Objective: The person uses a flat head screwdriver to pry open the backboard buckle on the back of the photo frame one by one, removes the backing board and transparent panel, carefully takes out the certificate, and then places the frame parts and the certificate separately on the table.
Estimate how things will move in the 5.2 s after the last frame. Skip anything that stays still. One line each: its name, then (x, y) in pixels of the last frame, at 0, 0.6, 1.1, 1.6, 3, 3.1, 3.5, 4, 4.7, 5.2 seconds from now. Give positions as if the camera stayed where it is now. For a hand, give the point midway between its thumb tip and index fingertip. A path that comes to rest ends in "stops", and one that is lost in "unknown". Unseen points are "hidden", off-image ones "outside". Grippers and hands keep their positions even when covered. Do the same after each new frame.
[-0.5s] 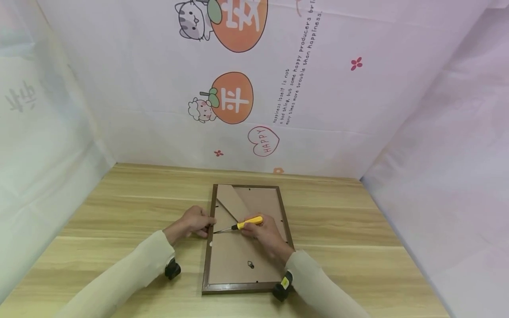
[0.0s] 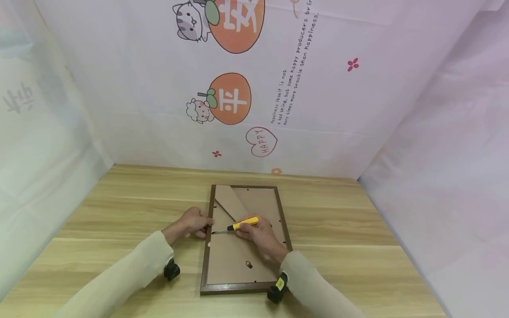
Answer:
yellow-handled flat head screwdriver: (237, 226) (226, 221) (215, 220) (217, 217) (241, 203) (240, 202) (238, 199) (238, 200) (236, 200) (231, 195)
right hand: (245, 224) (228, 220) (213, 221) (213, 219) (248, 201) (247, 199) (247, 197) (246, 197) (245, 198) (238, 191)

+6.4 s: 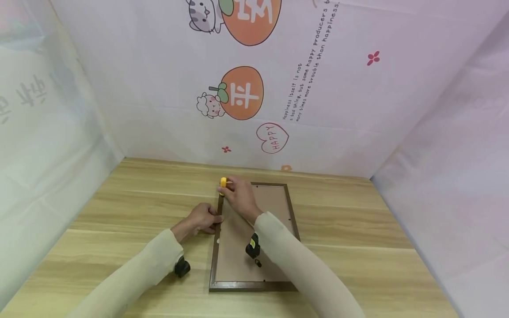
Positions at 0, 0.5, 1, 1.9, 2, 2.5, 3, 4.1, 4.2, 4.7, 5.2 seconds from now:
yellow-handled flat head screwdriver: (223, 185) (227, 185) (238, 191) (258, 192) (263, 194) (271, 200) (278, 205) stops
left hand: (225, 218) (225, 219) (225, 220) (220, 208) (220, 201) (239, 180) (243, 181) (242, 186) (242, 185) (233, 186) (223, 194)
right hand: (224, 187) (228, 186) (242, 186) (265, 186) (270, 188) (280, 194) (287, 199) stops

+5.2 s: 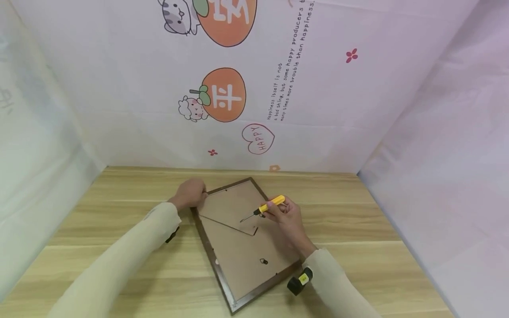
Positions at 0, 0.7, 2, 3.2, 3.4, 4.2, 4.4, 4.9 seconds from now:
yellow-handled flat head screwdriver: (263, 208) (262, 209) (258, 208) (236, 207) (233, 206) (227, 203) stops
brown wooden photo frame: (245, 234) (245, 230) (246, 216) stops
left hand: (210, 198) (198, 213) (199, 232) (198, 223) stops
right hand: (273, 202) (272, 202) (268, 202) (245, 200) (242, 201) (237, 200) stops

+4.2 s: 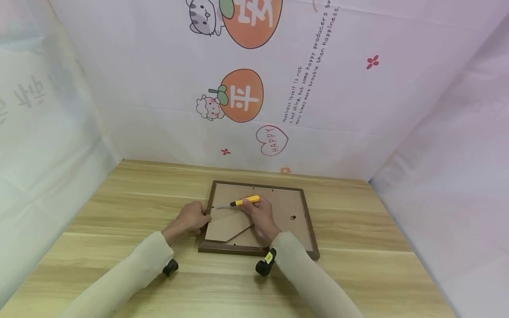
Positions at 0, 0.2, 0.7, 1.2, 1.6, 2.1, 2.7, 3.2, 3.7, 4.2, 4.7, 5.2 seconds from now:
yellow-handled flat head screwdriver: (239, 202) (239, 202) (237, 203) (237, 204) (236, 204) (233, 199) (218, 194) (210, 192) (212, 193) (232, 194) (245, 204) (253, 210)
left hand: (212, 221) (212, 221) (212, 220) (212, 219) (212, 219) (211, 218) (212, 218) (213, 217) (213, 217) (212, 220) (213, 209) (225, 183)
right hand: (249, 200) (249, 199) (247, 201) (247, 203) (246, 202) (241, 195) (219, 192) (210, 192) (212, 193) (238, 188) (254, 201) (262, 207)

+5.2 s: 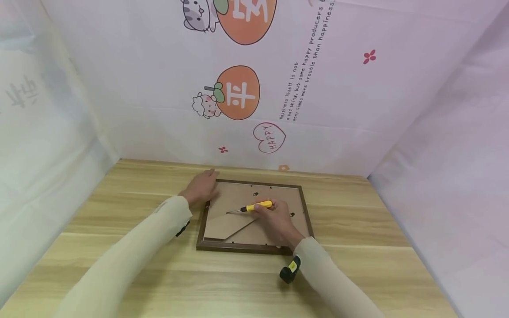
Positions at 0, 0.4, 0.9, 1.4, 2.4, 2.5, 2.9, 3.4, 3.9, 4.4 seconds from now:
yellow-handled flat head screwdriver: (251, 208) (254, 207) (254, 208) (257, 207) stops
brown wooden photo frame: (255, 214) (255, 214) (256, 214) (255, 215) (247, 228) (246, 229) (247, 229) (251, 227) (251, 223) (250, 215)
left hand: (222, 181) (233, 178) (235, 183) (232, 183) (218, 196) (217, 198) (212, 205) (210, 215) (211, 225) (214, 232)
right hand: (259, 205) (263, 206) (265, 205) (268, 205) stops

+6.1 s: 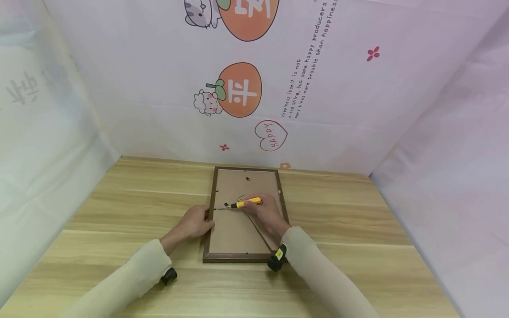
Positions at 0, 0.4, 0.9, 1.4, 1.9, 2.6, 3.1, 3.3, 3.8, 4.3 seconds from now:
yellow-handled flat head screwdriver: (240, 204) (239, 204) (238, 203) (233, 197) (220, 195) (216, 193) (233, 197) (235, 198) (223, 194) (217, 191)
right hand: (249, 202) (249, 202) (247, 200) (239, 195) (222, 194) (216, 193) (239, 192) (242, 194) (226, 192) (217, 191)

